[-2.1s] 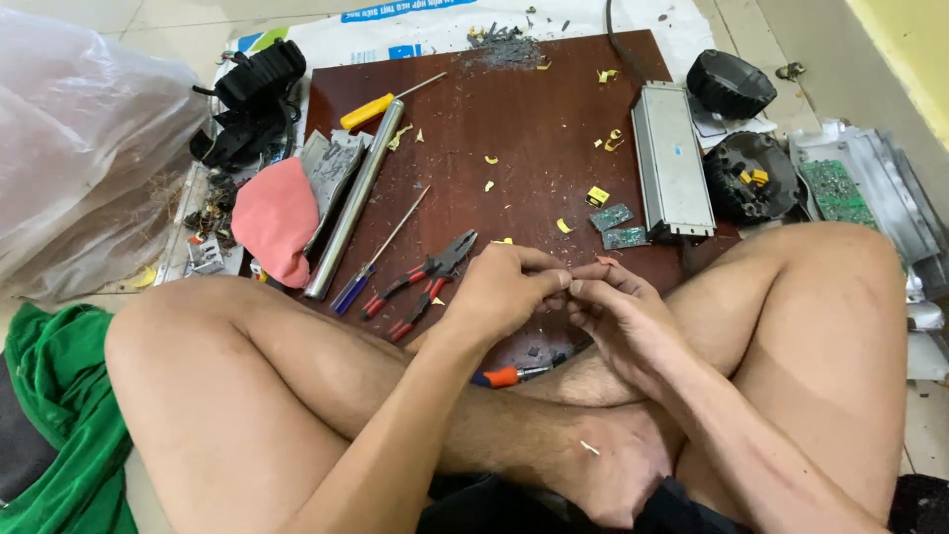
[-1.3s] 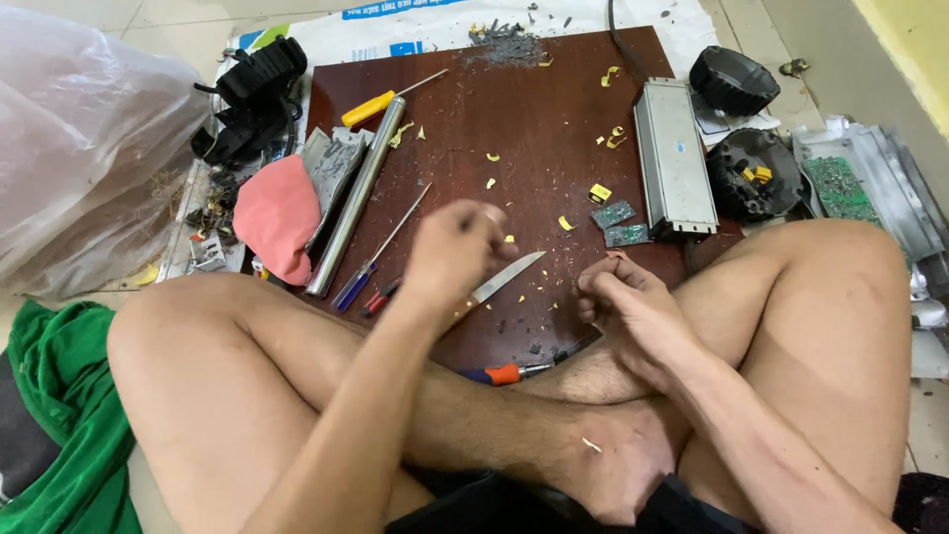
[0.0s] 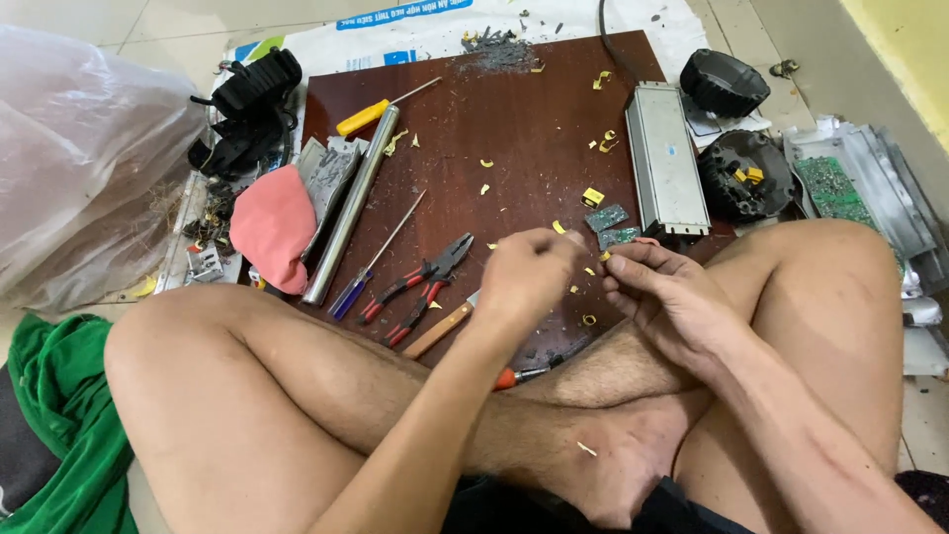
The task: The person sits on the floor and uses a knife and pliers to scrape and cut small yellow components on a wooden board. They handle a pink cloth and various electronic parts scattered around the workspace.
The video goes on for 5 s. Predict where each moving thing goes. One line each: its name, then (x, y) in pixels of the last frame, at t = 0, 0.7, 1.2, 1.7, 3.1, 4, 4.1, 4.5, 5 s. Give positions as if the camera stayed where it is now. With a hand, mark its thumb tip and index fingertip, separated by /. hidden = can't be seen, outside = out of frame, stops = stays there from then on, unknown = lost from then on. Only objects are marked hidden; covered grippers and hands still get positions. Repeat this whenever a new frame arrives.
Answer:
small yellow ring component: (605, 257) (587, 263) (609, 246) (604, 254) (584, 268) stops
wooden-handled knife: (469, 307) (469, 307) (469, 307) (488, 322) (442, 348) stops
left hand: (582, 242)/(585, 251) (222, 233)/(161, 198) (414, 255)/(409, 249) (469, 286)/(448, 274) (576, 273)/(577, 272) (580, 274)/(580, 275) (581, 275)/(579, 275) (596, 273)/(583, 282) (580, 275)/(583, 270)
right hand: (615, 263)/(611, 254) (595, 269)/(592, 261) (621, 254)/(610, 241) (612, 257)/(608, 246) (587, 270)/(587, 262) stops

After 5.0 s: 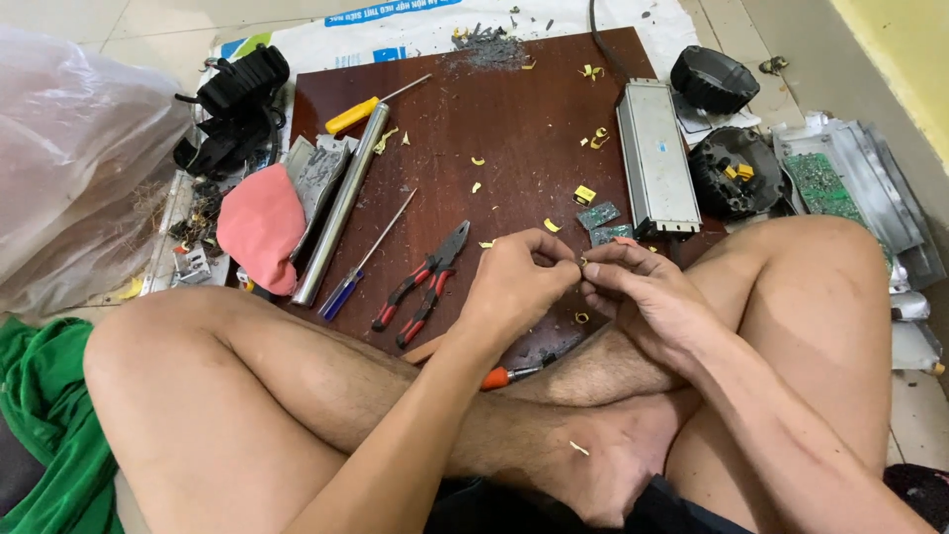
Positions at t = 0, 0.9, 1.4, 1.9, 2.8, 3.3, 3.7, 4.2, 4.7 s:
small yellow ring component: (583, 264) (579, 266) (577, 266) (582, 265) (591, 264) (567, 282) (571, 287) (577, 287) (569, 277)
left hand: (571, 273)/(574, 267) (570, 267)/(572, 266) (570, 274)/(572, 273) (585, 271)/(566, 290) (576, 276)/(583, 267) (555, 283)/(555, 287) (558, 294)/(568, 286) (577, 297)/(575, 286) (577, 294)/(576, 281)
right hand: (584, 268)/(584, 256) (579, 270)/(578, 259) (581, 271)/(580, 261) (580, 273)/(579, 263) (596, 270)/(590, 256) (570, 292)/(572, 285) (575, 296)/(577, 291) (588, 295)/(584, 295) (595, 286)/(588, 290)

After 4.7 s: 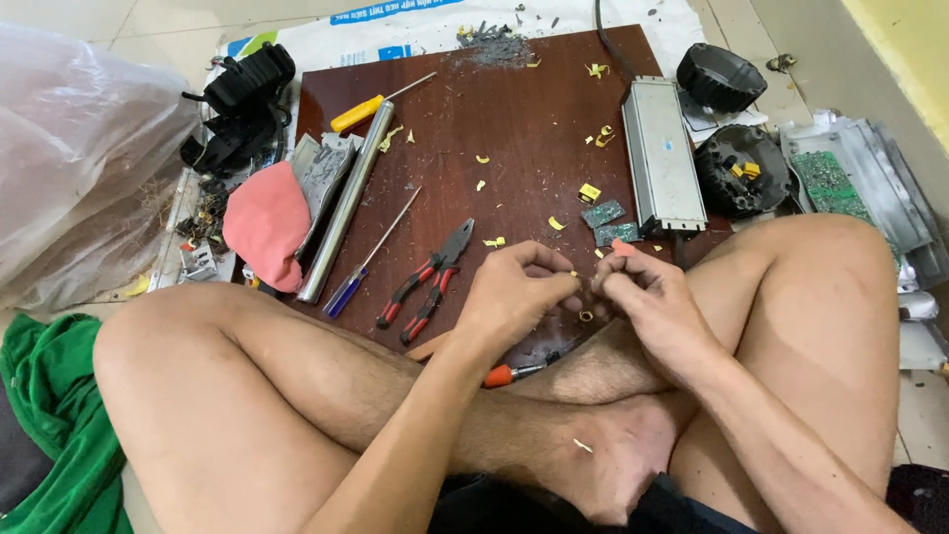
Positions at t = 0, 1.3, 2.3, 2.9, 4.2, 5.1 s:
small yellow ring component: (574, 274) (533, 278) (531, 277) (543, 268) hidden hidden
left hand: (581, 291)/(581, 278) (542, 301)/(546, 276) (537, 297)/(533, 274) (547, 280)/(545, 263) (600, 265)/(563, 241) (31, 111)/(5, 101)
right hand: (600, 283)/(593, 287) (522, 285)/(514, 280) (573, 232)/(551, 239) (562, 245)/(556, 281) (559, 238)/(555, 243) (599, 228)/(601, 219)

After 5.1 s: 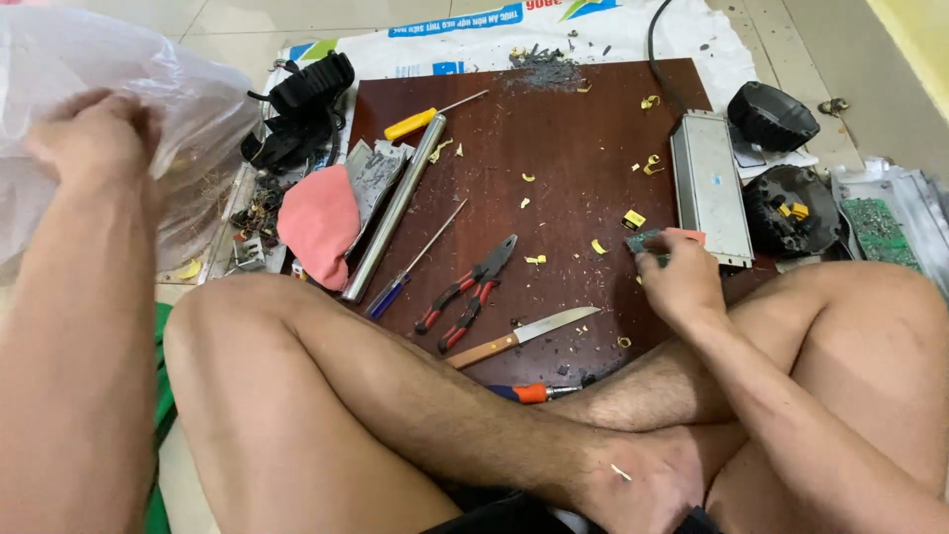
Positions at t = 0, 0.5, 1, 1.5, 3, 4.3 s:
wooden-handled knife: (519, 335) (519, 335) (519, 335) (502, 282) (518, 256) (518, 256)
red and black pliers: (474, 285) (484, 269) (457, 237) (446, 256) stops
blue-handled screwdriver: (409, 270) (409, 270) (409, 270) (409, 270) (529, 307) (545, 281)
small green circuit board: (644, 242) (617, 264) (622, 252) hidden (577, 289) (579, 294)
left hand: (133, 102)/(112, 91) (489, 289)/(470, 279) (476, 271)/(450, 254) (490, 313)/(480, 304) (521, 333)/(527, 319) (527, 317)/(534, 305)
right hand: (644, 255)/(645, 245) (623, 291)/(630, 263) (645, 247)/(648, 244) (596, 264)/(600, 274) (577, 299)/(585, 281) (575, 308)/(591, 288)

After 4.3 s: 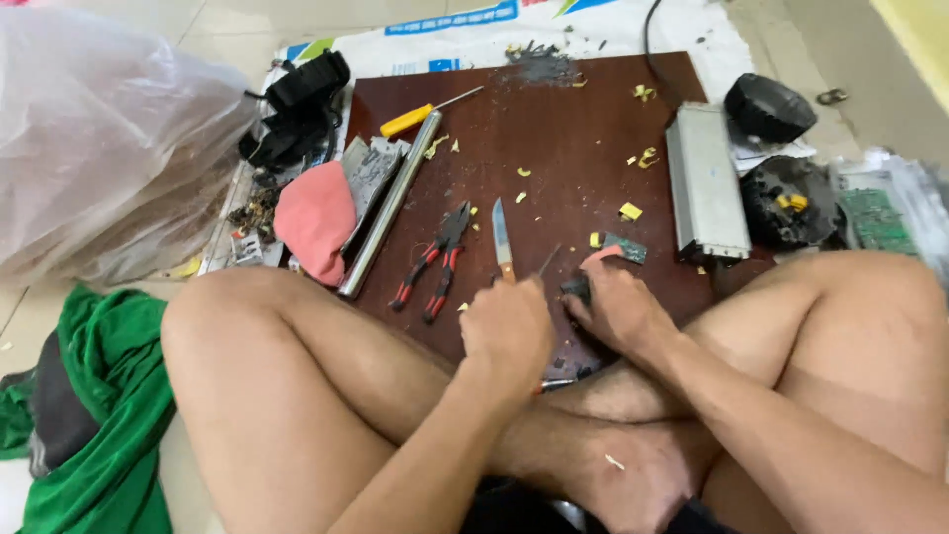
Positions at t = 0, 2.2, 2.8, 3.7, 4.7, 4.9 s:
blue-handled screwdriver: (538, 273) (471, 260) stops
pink cloth: (316, 218) (141, 59) (320, 205) stops
orange and blue handled tool: (543, 386) (543, 386) (543, 386) (543, 386) (540, 324) (545, 280)
small green circuit board: (575, 288) (573, 276) (591, 267) (578, 270) (582, 274) (583, 278)
left hand: (521, 310)/(529, 298) (45, 60)/(63, 8) (451, 202)/(443, 194) (493, 371)/(487, 361) (536, 337)/(540, 329) (541, 273)/(547, 260)
right hand: (570, 302)/(587, 282) (564, 284)/(577, 267) (577, 275)/(593, 262) (577, 293)/(580, 282) (582, 288)/(592, 270) (577, 300)/(587, 273)

